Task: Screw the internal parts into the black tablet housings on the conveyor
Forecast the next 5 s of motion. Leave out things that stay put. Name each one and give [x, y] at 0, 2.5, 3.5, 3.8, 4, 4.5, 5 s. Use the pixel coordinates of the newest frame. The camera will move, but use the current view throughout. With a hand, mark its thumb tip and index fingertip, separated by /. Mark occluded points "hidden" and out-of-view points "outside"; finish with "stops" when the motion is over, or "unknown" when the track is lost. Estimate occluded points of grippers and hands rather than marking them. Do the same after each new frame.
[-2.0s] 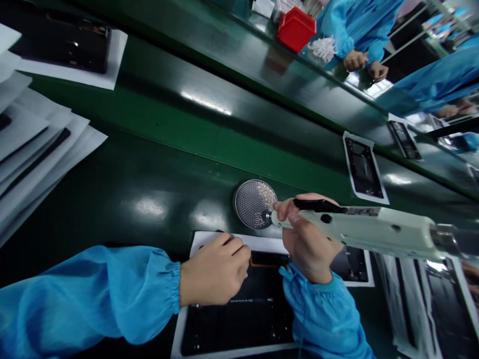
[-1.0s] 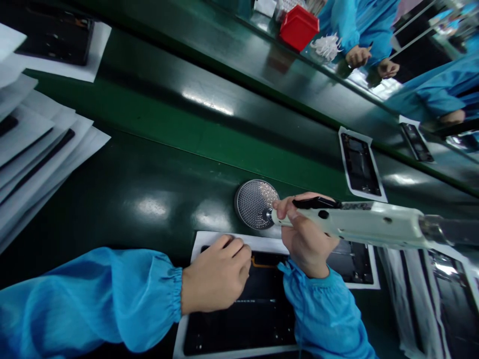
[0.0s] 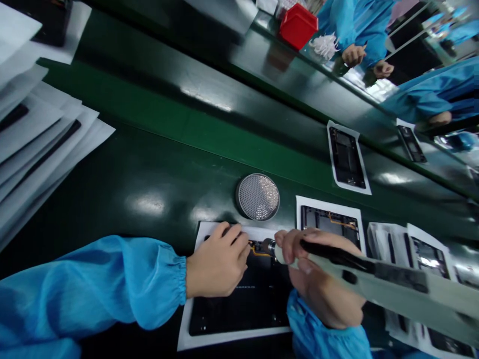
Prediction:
white electric screwdriver: [382, 284] outside [465, 218] outside outside [448, 233] [364, 203]
black tablet housing on white sheet: [241, 287] [215, 111] [186, 100] stops
black tablet housing on white sheet: [347, 158] [347, 158] [347, 183] [347, 195] [324, 279] [251, 286] [244, 279]
left hand: [250, 265]/[248, 246] [267, 127]/[266, 117] unknown
right hand: [298, 257]/[314, 239] [445, 222]/[455, 213] [438, 223]/[433, 210] unknown

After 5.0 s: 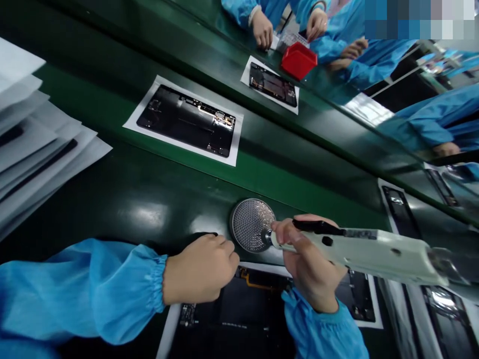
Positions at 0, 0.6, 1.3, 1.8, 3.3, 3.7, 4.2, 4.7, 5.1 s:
white electric screwdriver: [367, 251] [357, 251] [397, 340] [371, 327] [377, 318] [373, 264] [358, 256] [369, 262] [368, 336]
left hand: [216, 267]/[223, 269] [233, 264]/[229, 269] [240, 270]/[234, 270] [243, 276]/[234, 274] [242, 283]/[238, 277] [242, 284]/[242, 276] [239, 288]/[239, 278] [239, 288]/[239, 277] [242, 285]/[233, 281]
right hand: [294, 230]/[304, 220] [290, 231]/[300, 221] [291, 284]/[304, 271] [283, 283]/[290, 268] [300, 276]/[315, 264] [298, 235]/[311, 225] [291, 229]/[303, 221] [298, 236]/[312, 225] [282, 289]/[293, 276]

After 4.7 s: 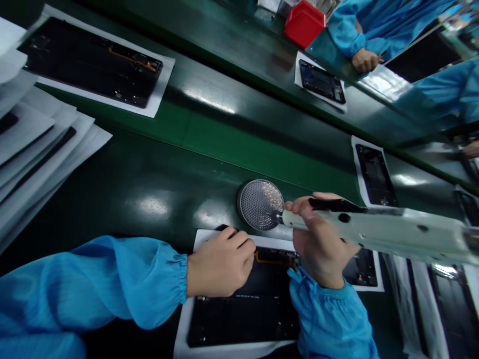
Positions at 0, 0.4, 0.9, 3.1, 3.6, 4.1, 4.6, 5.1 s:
white electric screwdriver: [382, 229] [381, 295] [365, 286] [460, 251] outside outside [364, 228] [367, 230]
black tablet housing on white sheet: [375, 176] [375, 176] [375, 176] hidden [393, 194] [252, 311] [245, 303] [245, 303]
left hand: [249, 264]/[248, 255] [252, 261]/[243, 259] [252, 261]/[241, 261] unknown
right hand: [308, 211]/[323, 199] [293, 261]/[304, 248] [281, 257]/[291, 242] [440, 250]/[446, 235] unknown

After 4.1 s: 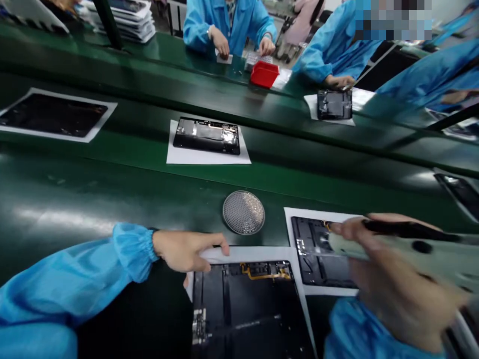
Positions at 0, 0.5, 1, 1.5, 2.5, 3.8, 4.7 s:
white electric screwdriver: [415, 251] [320, 218] [323, 220] [322, 219] [320, 219] [336, 276] [344, 268]
left hand: [207, 270]/[225, 257] [230, 262]/[228, 265] [237, 264]/[233, 268] [237, 262]/[233, 268] [237, 263]/[232, 268] [249, 269]/[244, 267] [249, 278]/[250, 269]
right hand: [335, 225]/[350, 217] [270, 212]/[277, 204] [274, 215]/[282, 206] [274, 214]/[282, 207] [274, 213]/[282, 206] [273, 259]/[275, 247] [285, 248]/[292, 236]

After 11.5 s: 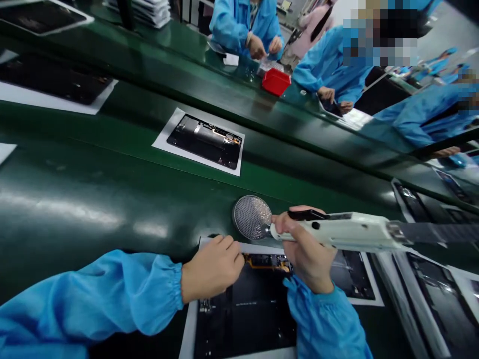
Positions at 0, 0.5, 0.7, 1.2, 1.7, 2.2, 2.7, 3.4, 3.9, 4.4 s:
white electric screwdriver: [341, 231] [326, 226] [326, 226] [363, 248] [343, 272] [336, 273] [329, 269] [343, 258] [326, 231] [325, 232]
left hand: [232, 265]/[234, 264] [237, 260]/[235, 262] [237, 259]/[235, 262] [235, 260]/[234, 261] [244, 258]/[242, 256] [245, 266]/[239, 266] [244, 271]/[237, 270] [247, 277]/[248, 262] [245, 283]/[249, 263] [244, 281]/[247, 264]
right hand: [288, 221]/[297, 213] [282, 218]/[289, 211] [282, 218]/[290, 211] [306, 234]/[314, 220] [281, 253]/[287, 242] [276, 255]/[280, 244] [270, 254]/[275, 244] [289, 243]/[296, 231] [276, 220]/[283, 216] [275, 222]/[283, 217]

